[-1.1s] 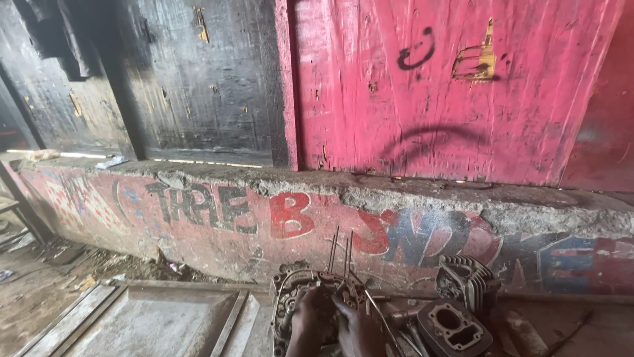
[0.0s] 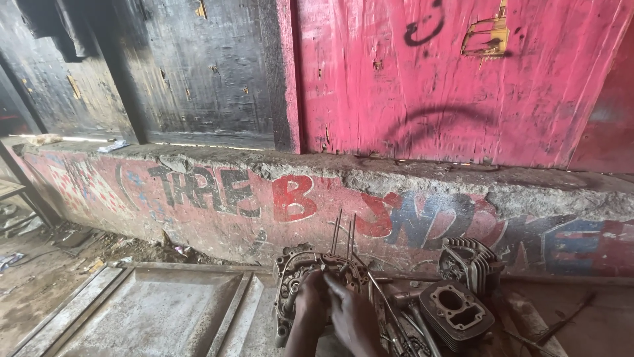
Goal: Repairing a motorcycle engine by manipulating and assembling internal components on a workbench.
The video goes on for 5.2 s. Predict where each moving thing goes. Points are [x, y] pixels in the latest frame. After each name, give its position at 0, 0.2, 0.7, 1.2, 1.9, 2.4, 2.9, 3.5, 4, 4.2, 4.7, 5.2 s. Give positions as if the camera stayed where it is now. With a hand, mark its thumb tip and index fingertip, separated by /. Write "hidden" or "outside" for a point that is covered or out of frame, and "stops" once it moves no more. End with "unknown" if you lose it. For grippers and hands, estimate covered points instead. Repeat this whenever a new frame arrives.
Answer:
small dark round metal gear: hidden hidden hidden hidden hidden hidden [333, 281] [345, 280] [375, 266] [367, 279] hidden hidden
left hand: [318, 273]/[333, 283] [316, 274]/[326, 272] [318, 275]/[333, 273] [316, 273]/[335, 274] [321, 278]/[330, 283] [316, 276]/[338, 278] [319, 268]/[334, 274] [337, 275]/[347, 275] [329, 277]/[332, 267] [337, 288]/[332, 274] [334, 299]/[338, 284] [324, 299]/[333, 285]
right hand: [331, 293]/[328, 273] [338, 310]/[333, 298] [327, 304]/[322, 288] [331, 301]/[327, 290] [338, 287]/[336, 273] [338, 305]/[333, 287] [356, 305]/[356, 298] [356, 289]/[357, 279] [389, 275]/[384, 262] [380, 279]/[380, 269] [362, 280]/[365, 272] [354, 301]/[356, 278]

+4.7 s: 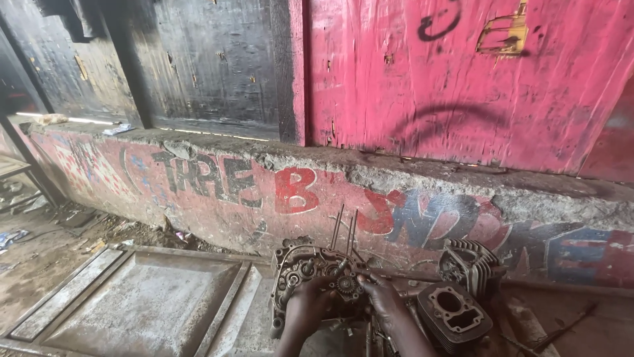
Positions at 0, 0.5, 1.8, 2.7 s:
left hand: [331, 293]/[336, 279] [320, 293]/[331, 279] [328, 284]/[329, 280] [330, 278]/[330, 297]
right hand: [360, 275]/[363, 268] [351, 296]/[354, 273] [352, 292]/[354, 277] [360, 280]/[380, 299]

